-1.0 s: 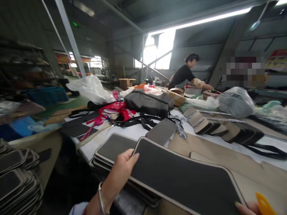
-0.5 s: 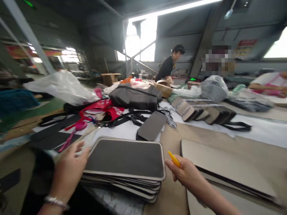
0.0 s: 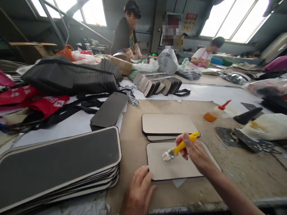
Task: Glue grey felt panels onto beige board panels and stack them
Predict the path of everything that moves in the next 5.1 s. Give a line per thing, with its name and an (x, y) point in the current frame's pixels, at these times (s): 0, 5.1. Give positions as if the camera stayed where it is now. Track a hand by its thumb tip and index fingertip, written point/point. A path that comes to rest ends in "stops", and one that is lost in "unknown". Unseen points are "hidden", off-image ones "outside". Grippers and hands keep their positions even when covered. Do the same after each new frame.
yellow-handled glue brush: (180, 147) (216, 161)
left hand: (150, 185)/(151, 175) (155, 180)/(159, 177)
right hand: (183, 133)/(176, 143) (214, 159)/(211, 157)

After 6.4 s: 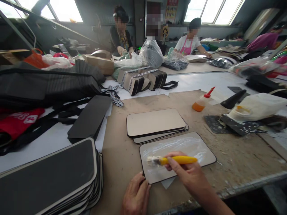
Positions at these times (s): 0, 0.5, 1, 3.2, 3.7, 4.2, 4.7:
yellow-handled glue brush: (173, 160) (164, 148) (186, 119) (221, 82) (219, 152) (215, 153) (212, 154)
dark grey felt panel: (91, 116) (91, 116) (91, 116) (167, 108) (174, 152) (172, 156) (170, 160)
left hand: (146, 188)/(149, 183) (145, 182)/(149, 185) (142, 159)/(144, 156) (121, 145)/(128, 131) (148, 160)/(142, 172) (147, 164)/(145, 173) unknown
right hand: (170, 160)/(166, 160) (161, 145)/(159, 146) (181, 121)/(180, 127) (197, 93)/(206, 108) (210, 153)/(213, 159) (210, 154)/(213, 162) (209, 155)/(213, 164)

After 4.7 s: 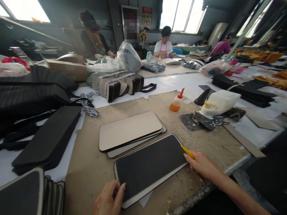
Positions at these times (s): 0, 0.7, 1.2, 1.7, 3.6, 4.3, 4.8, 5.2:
yellow-handled glue brush: (188, 153) (190, 152) (188, 153) (188, 152) (188, 185) (172, 145) (169, 145) (171, 143)
beige board panel: (152, 168) (152, 168) (152, 168) (152, 168) (176, 139) (139, 188) (140, 183) (139, 184)
dark grey felt panel: (151, 167) (154, 165) (153, 168) (152, 169) (174, 139) (138, 188) (139, 183) (138, 184)
right hand: (186, 155)/(190, 163) (185, 154)/(189, 163) (187, 155)/(191, 162) (187, 152)/(188, 156) (185, 175)/(169, 162) (167, 151)/(170, 150) (165, 150)/(169, 152) (165, 150)/(172, 154)

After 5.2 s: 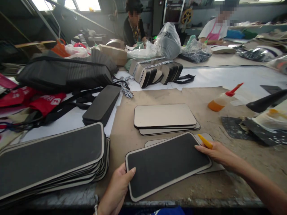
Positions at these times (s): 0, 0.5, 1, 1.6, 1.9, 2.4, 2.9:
yellow-handled glue brush: (205, 142) (205, 145) (206, 145) (205, 145) (205, 145) (208, 148) (206, 150)
beige board panel: (167, 164) (167, 165) (166, 167) (170, 163) (169, 163) (163, 170) (168, 167)
dark grey felt panel: (166, 163) (167, 165) (166, 167) (169, 164) (168, 164) (162, 170) (167, 167)
left hand: (140, 168)/(141, 160) (141, 169)/(141, 160) (140, 171)/(138, 164) (138, 172)/(140, 165) (137, 174)/(139, 165) stops
right hand: (195, 146)/(202, 153) (196, 151)/(204, 157) (197, 150)/(205, 157) (196, 150)/(203, 156) (196, 151)/(206, 156) (198, 157)/(210, 160) (197, 157)/(201, 162)

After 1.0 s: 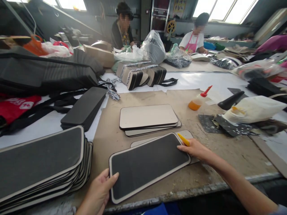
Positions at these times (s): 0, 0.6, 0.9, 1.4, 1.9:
left hand: (122, 172)/(122, 165) (120, 173)/(123, 166) (119, 175)/(122, 166) stops
right hand: (177, 146)/(184, 151) (177, 146)/(183, 150) (176, 147)/(185, 151) (178, 151)/(187, 153) (178, 152)/(182, 156)

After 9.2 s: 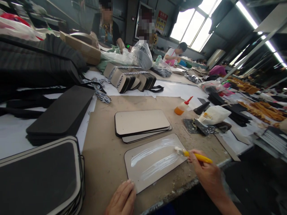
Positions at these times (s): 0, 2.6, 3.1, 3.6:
yellow-handled glue brush: (194, 156) (67, 130) (94, 69) (265, 98)
dark grey felt panel: (62, 111) (61, 107) (81, 74) (170, 115)
right hand: (192, 153)/(191, 152) (62, 130)/(63, 132) (90, 77)/(91, 77) (240, 106)/(218, 109)

